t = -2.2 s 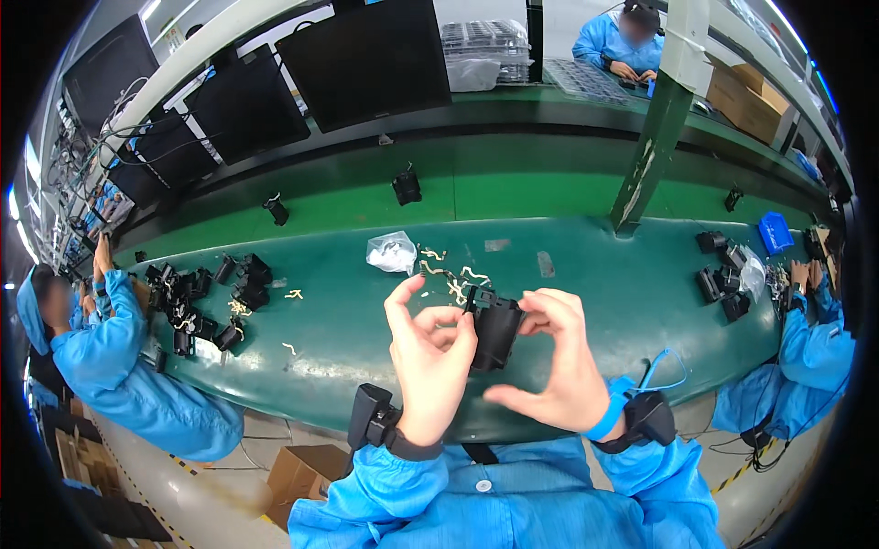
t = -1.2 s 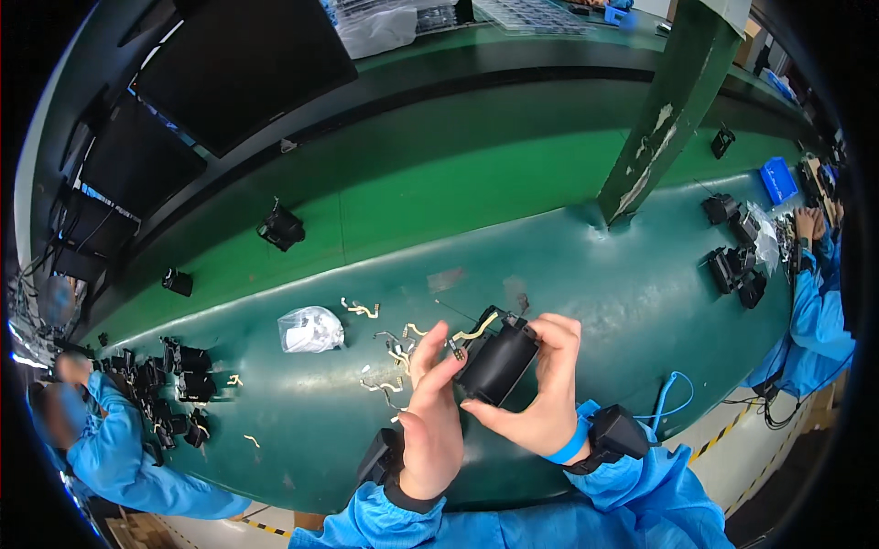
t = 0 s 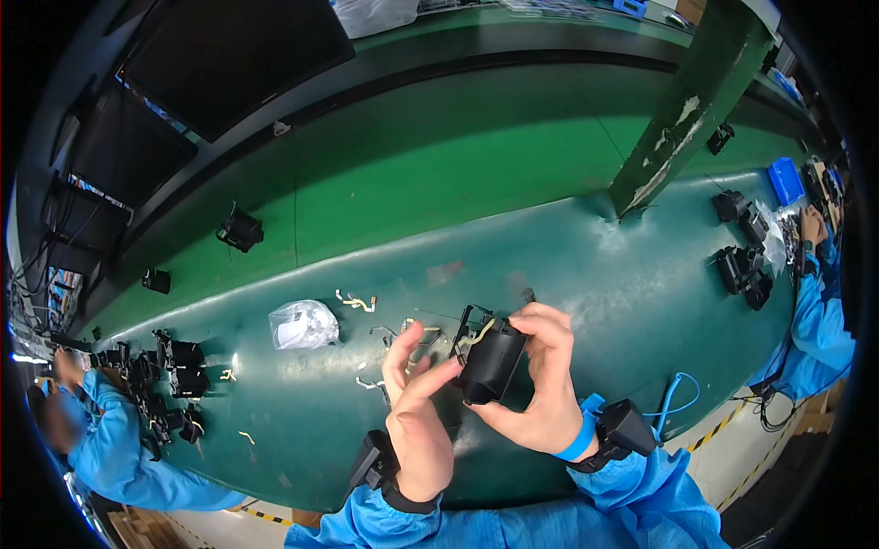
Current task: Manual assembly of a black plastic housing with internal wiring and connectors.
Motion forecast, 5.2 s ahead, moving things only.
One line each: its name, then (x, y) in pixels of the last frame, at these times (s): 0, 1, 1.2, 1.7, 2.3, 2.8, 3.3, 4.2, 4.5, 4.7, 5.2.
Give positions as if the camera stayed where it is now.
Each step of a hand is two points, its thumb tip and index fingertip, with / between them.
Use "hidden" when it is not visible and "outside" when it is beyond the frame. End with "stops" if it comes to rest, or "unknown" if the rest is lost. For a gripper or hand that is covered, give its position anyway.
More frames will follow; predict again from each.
black plastic housing: (490, 357) (466, 371) (462, 371) (465, 366) (467, 363) (457, 377) (463, 379) (467, 384) (450, 392) (446, 395) (458, 386)
gold and black flex cable: (477, 338) (482, 329) (483, 327) (486, 325) (492, 326) (482, 348) (491, 364) (491, 372) (482, 382) (482, 385) (490, 385)
left hand: (397, 421)/(460, 366) (433, 417)/(467, 352) (440, 414)/(466, 350) (460, 422)/(470, 355) (489, 428)/(479, 365) (499, 406)/(463, 364) (489, 399)/(450, 370) (495, 407)/(473, 373) (465, 388)/(462, 383) (465, 391)/(466, 389) (457, 386)/(453, 373)
right hand: (473, 398)/(515, 317) (468, 410)/(494, 327) (469, 406)/(492, 326) (472, 405)/(497, 328) (483, 393)/(496, 340) (474, 401)/(476, 351) (513, 373)/(507, 341) (497, 393)/(498, 355) (493, 399)/(489, 370) (491, 404)/(487, 375) (491, 399)/(493, 383)

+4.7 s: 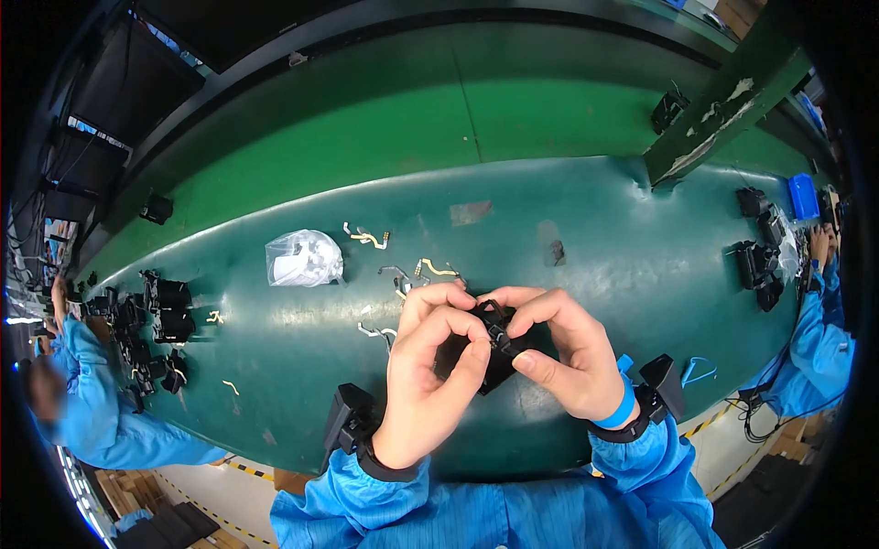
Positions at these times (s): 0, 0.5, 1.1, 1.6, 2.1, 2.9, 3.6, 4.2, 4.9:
black plastic housing: (488, 346) (503, 334) (502, 335) (481, 354) (450, 65) (272, 125) stops
gold and black flex cable: (504, 342) (513, 343) (528, 328) (503, 339) (457, 63) hidden hidden hidden hidden
gold and black flex cable: hidden hidden hidden hidden (441, 286) (436, 291) (439, 301) (484, 332) (498, 333)
left hand: (484, 347)/(485, 346) (475, 341)/(475, 325) (479, 340)/(488, 329) (467, 351)/(460, 341) (406, 295)/(401, 281) (415, 301)/(413, 302) (416, 295)/(407, 291) (476, 358)/(484, 346) (464, 337)/(462, 319)
right hand: (512, 364)/(512, 331) (511, 359)/(517, 341) (516, 356)/(519, 316) (506, 366)/(488, 308) (449, 76)/(460, 36) (467, 296)/(460, 281) (466, 314)/(458, 298) (505, 301)/(472, 330) (482, 347)/(488, 330)

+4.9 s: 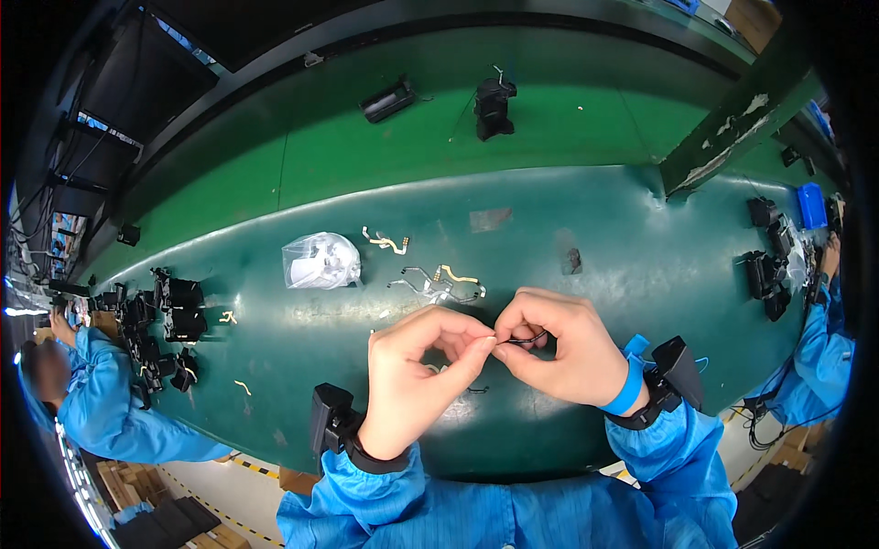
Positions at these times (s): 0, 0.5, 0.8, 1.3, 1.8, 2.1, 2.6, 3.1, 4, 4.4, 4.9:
black plastic housing: (757, 274) (757, 274) (757, 274) (757, 274) (757, 274) (757, 274) (757, 274) (757, 274) (497, 349) (524, 388) (478, 333)
gold and black flex cable: (516, 340) (515, 310) (520, 308) (533, 300) (523, 287) (514, 311) (484, 343) (435, 343) (398, 240) (539, 324) (457, 276)
left hand: (483, 343)/(481, 326) (479, 327)/(475, 318) (491, 335)/(488, 320) (335, 289)/(335, 283) (292, 267)/(289, 266) (439, 321)/(445, 315) (475, 365)/(483, 350) (429, 345)/(425, 344) (448, 332)/(380, 262) (493, 383)/(525, 361) (486, 332)/(435, 275)
right hand: (500, 353)/(507, 338) (497, 342)/(507, 338) (507, 332)/(517, 325) (513, 327)/(527, 323) (527, 307)/(530, 321) (524, 316)/(522, 334) (498, 346)/(477, 356) (703, 247)/(727, 233) (534, 316)/(502, 316) (522, 344)/(500, 329) (492, 376)/(504, 309)

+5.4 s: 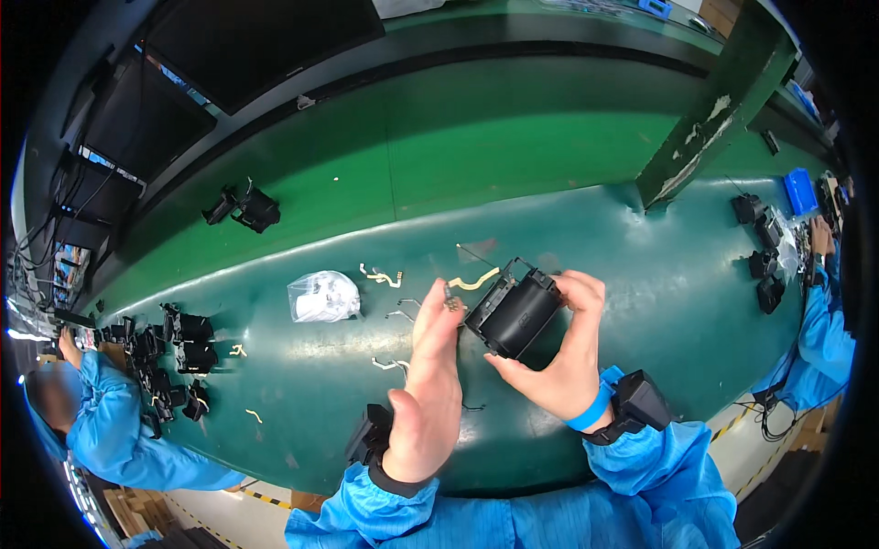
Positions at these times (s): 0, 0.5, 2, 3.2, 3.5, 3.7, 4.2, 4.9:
black plastic housing: (515, 312) (516, 315) (502, 327) (514, 313) (509, 319) (497, 344) (484, 350) (488, 349)
gold and black flex cable: (474, 283) (503, 289) (496, 295) (529, 292) (521, 299) (505, 321) (502, 339) (497, 327)
left hand: (376, 395)/(439, 295) (440, 391)/(488, 303) (434, 373)/(482, 315) (451, 411)/(511, 321) (466, 402)/(501, 323) (516, 393)/(475, 334) (509, 381)/(472, 342) (513, 386)/(479, 340)
right hand: (497, 350)/(553, 277) (489, 359)/(550, 283) (489, 373)/(526, 289) (510, 351)/(523, 295) (511, 352)/(516, 303) (488, 375)/(495, 322) (518, 348)/(515, 324) (518, 367)/(522, 334)

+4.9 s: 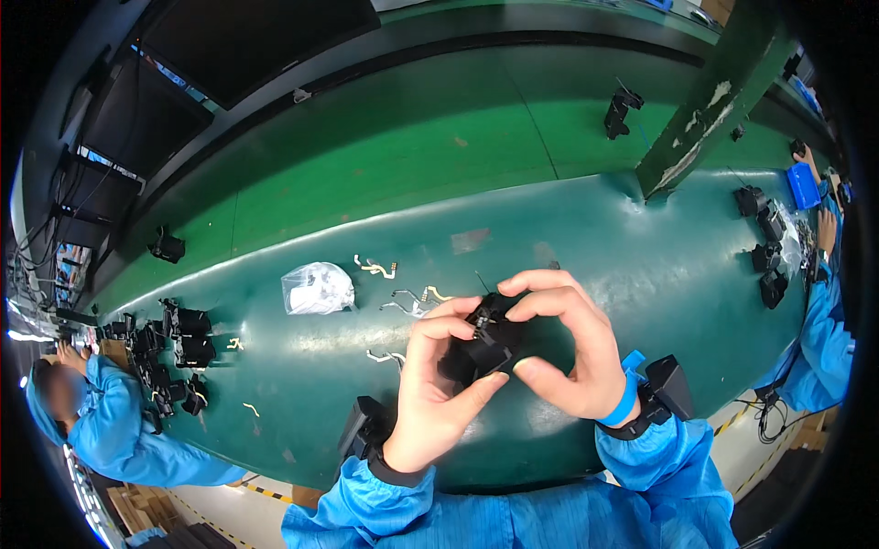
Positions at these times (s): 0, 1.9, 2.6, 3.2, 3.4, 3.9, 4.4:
black plastic housing: (482, 340) (481, 366) (365, 145) (240, 178) stops
black plastic housing: (738, 133) (738, 133) (738, 133) (738, 133) (738, 133) (667, 110) (683, 262)
gold and black flex cable: (492, 318) (495, 354) hidden hidden hidden hidden hidden
gold and black flex cable: (385, 357) (385, 357) (385, 357) (385, 357) (390, 356) (403, 354) (414, 352)
left hand: (509, 379)/(473, 331) (471, 360)/(473, 345) (347, 335)/(337, 289) (359, 333)/(340, 304) (410, 325)/(408, 311) (452, 319)/(445, 314) (405, 318)/(396, 307)
right hand: (513, 359)/(517, 325) (501, 379)/(511, 336) (383, 162)/(373, 115) unknown

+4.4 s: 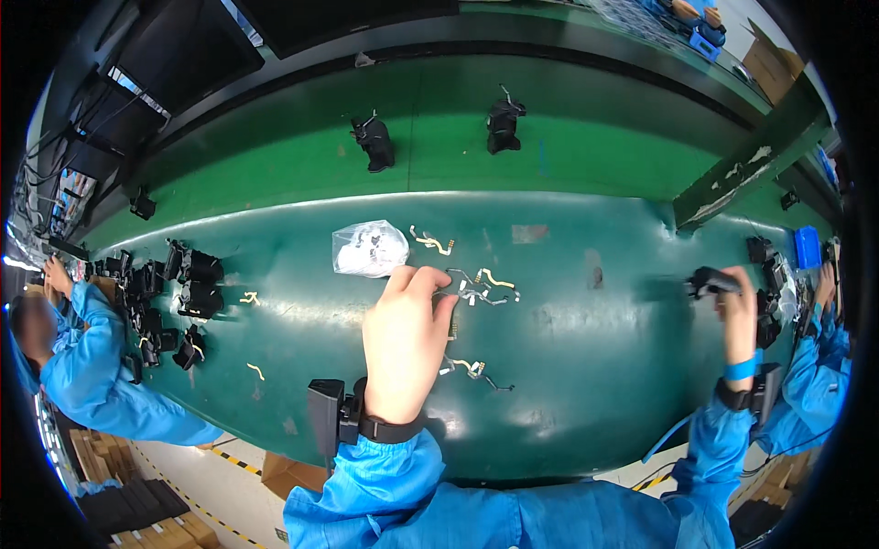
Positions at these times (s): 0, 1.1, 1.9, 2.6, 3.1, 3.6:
black plastic housing: (711, 283) (587, 294) stops
gold and black flex cable: (450, 334) (475, 348) (501, 327) (499, 333) (510, 327) (513, 341)
left hand: (444, 299)/(439, 286) (455, 347)/(454, 340) (497, 340)/(498, 338) (483, 334)/(483, 329) (505, 337)/(503, 331) (499, 348)/(498, 344)
right hand: (725, 286)/(717, 277) (491, 358)/(499, 349) (510, 340)/(507, 334) (508, 339)/(514, 333) (509, 340)/(518, 336) (515, 356)/(522, 345)

